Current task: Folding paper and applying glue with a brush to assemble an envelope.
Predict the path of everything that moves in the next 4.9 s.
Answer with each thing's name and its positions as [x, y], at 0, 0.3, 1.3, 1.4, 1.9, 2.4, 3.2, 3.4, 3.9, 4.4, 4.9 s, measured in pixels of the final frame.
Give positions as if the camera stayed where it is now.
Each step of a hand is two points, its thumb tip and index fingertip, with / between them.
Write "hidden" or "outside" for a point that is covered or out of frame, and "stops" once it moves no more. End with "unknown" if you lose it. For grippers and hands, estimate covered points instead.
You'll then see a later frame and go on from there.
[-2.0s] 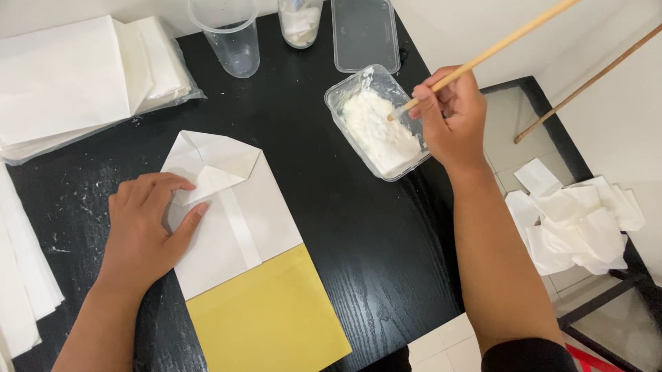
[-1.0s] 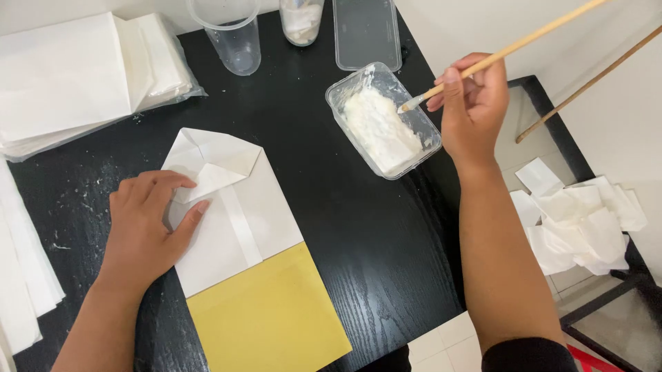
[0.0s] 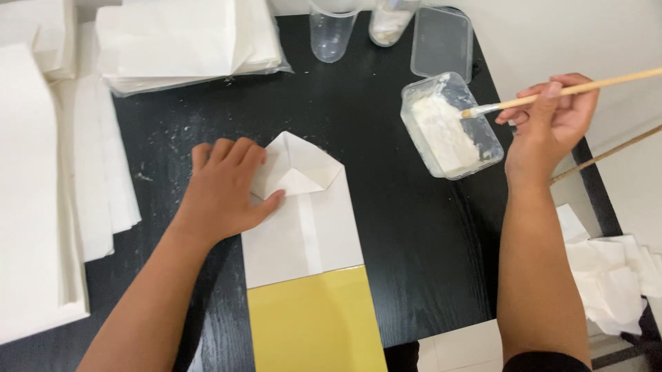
long wooden glue brush: [567, 91] [537, 109] [359, 97] [356, 98] [359, 87] [362, 81] [363, 80] [356, 86] [352, 84] [371, 84] [360, 87]
left hand: [280, 194]/[260, 163] [326, 208]/[320, 166] [323, 208]/[310, 157] stops
right hand: [554, 83]/[555, 83] [527, 100]/[527, 91] [288, 131]/[298, 121] [286, 132]/[294, 123] [290, 122]/[298, 112] [297, 113]/[305, 101] [297, 110]/[305, 98] [289, 120]/[299, 107] [289, 121]/[294, 109] [304, 104]/[312, 94] [291, 121]/[298, 110]

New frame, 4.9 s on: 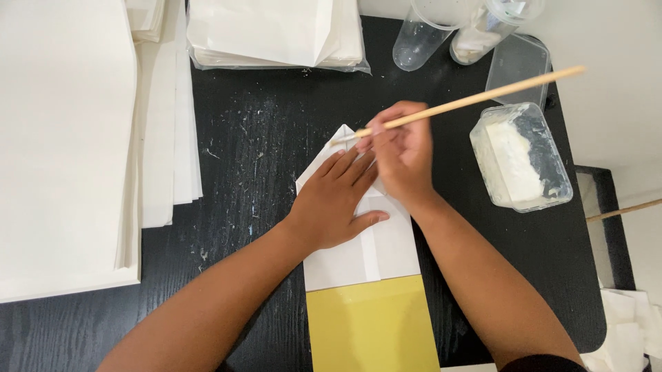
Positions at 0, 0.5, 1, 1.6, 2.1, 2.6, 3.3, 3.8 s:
long wooden glue brush: [459, 103] [460, 102] [476, 104] [487, 99] [479, 107] [473, 102] [475, 85] [474, 92]
right hand: [376, 125]/[386, 115] [382, 120]/[391, 111] [396, 110]/[407, 99] [401, 114]/[413, 102] [398, 118]/[407, 106] [394, 122]/[401, 109] [397, 108]/[406, 107] [395, 112]/[402, 103]

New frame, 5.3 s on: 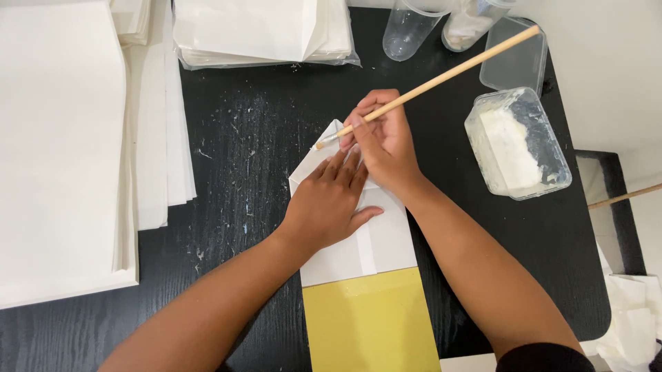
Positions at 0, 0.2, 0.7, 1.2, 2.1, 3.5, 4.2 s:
long wooden glue brush: [428, 86] [439, 82] [459, 89] [463, 85] [596, 149] [531, 150] [531, 150]
left hand: [381, 210]/[366, 160] [381, 210]/[366, 159] [383, 211]/[367, 154] [382, 210]/[366, 154] [379, 210]/[366, 158] [341, 186]/[316, 124] [341, 179]/[315, 102]
right hand: [357, 116]/[363, 105] [366, 106]/[372, 98] [378, 104]/[387, 91] [380, 109]/[387, 100] [538, 101]/[521, 96] [385, 165]/[384, 133] [365, 138]/[380, 121]

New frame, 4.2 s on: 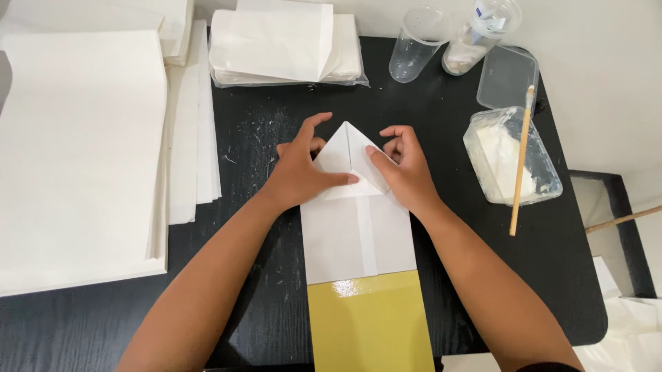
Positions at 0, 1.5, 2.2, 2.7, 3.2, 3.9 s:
left hand: [351, 185]/[329, 118] [334, 150]/[346, 119] [346, 171]/[345, 122] [349, 167]/[349, 125] [349, 166]/[345, 126] [336, 159]/[332, 123]
right hand: [372, 150]/[386, 136] [369, 163]/[374, 125] [355, 161]/[372, 124] [355, 162]/[373, 126] [362, 154]/[380, 123] [361, 155]/[376, 125]

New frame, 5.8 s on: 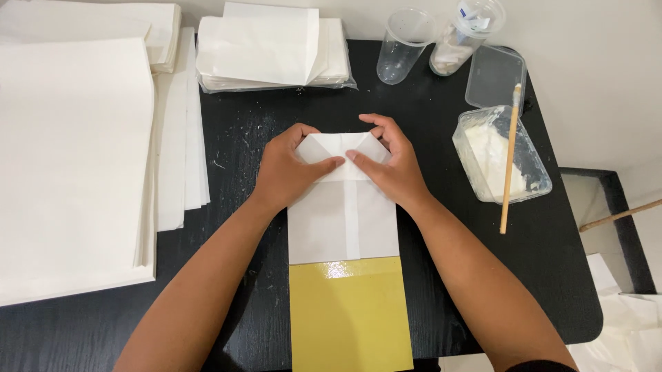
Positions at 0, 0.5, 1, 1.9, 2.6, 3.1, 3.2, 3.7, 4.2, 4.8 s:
white folded paper envelope: [342, 197] [342, 198] [341, 204] [340, 200] [337, 198] [335, 197] [337, 196] [358, 161] [350, 124] [351, 128]
yellow cardboard template: [344, 269] [344, 270] [345, 275] [342, 271] [339, 268] [336, 269] [337, 267] [323, 235] [286, 167] [286, 167]
left hand: [336, 160]/[322, 140] [307, 131]/[315, 142] [320, 143]/[319, 149] [338, 158]/[328, 139] [330, 171]/[316, 142] [325, 192]/[321, 117] [324, 174]/[320, 116] [345, 181]/[327, 131] [282, 106]/[277, 91] [298, 122]/[266, 103]
right hand: [351, 152]/[362, 119] [361, 140]/[360, 124] [359, 142]/[359, 121] [371, 137]/[367, 125] [358, 150]/[349, 126] [351, 181]/[353, 131] [356, 165]/[362, 122] [399, 112]/[410, 99] [429, 99]/[430, 101] [428, 99]/[430, 107]

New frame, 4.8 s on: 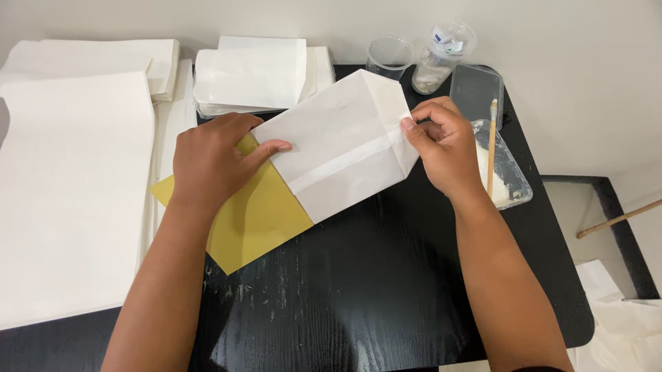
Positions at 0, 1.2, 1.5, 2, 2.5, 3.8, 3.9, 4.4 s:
white folded paper envelope: [336, 148] [378, 83] [322, 94] [276, 125] [256, 72] [275, 69] [275, 66] [268, 60]
yellow cardboard template: [275, 186] [307, 215] [307, 215] [308, 219] [311, 222] stops
left hand: [287, 145]/[257, 128] [302, 194]/[260, 104] [307, 154]/[303, 101] [264, 139]/[293, 115] [244, 100]/[279, 68] [324, 98]/[321, 71] [322, 97]/[325, 73] [320, 82]/[308, 80]
right hand: [406, 119]/[408, 126] [436, 109]/[444, 76] [368, 144]/[381, 106] [351, 166]/[353, 127] [342, 172]/[339, 146] stops

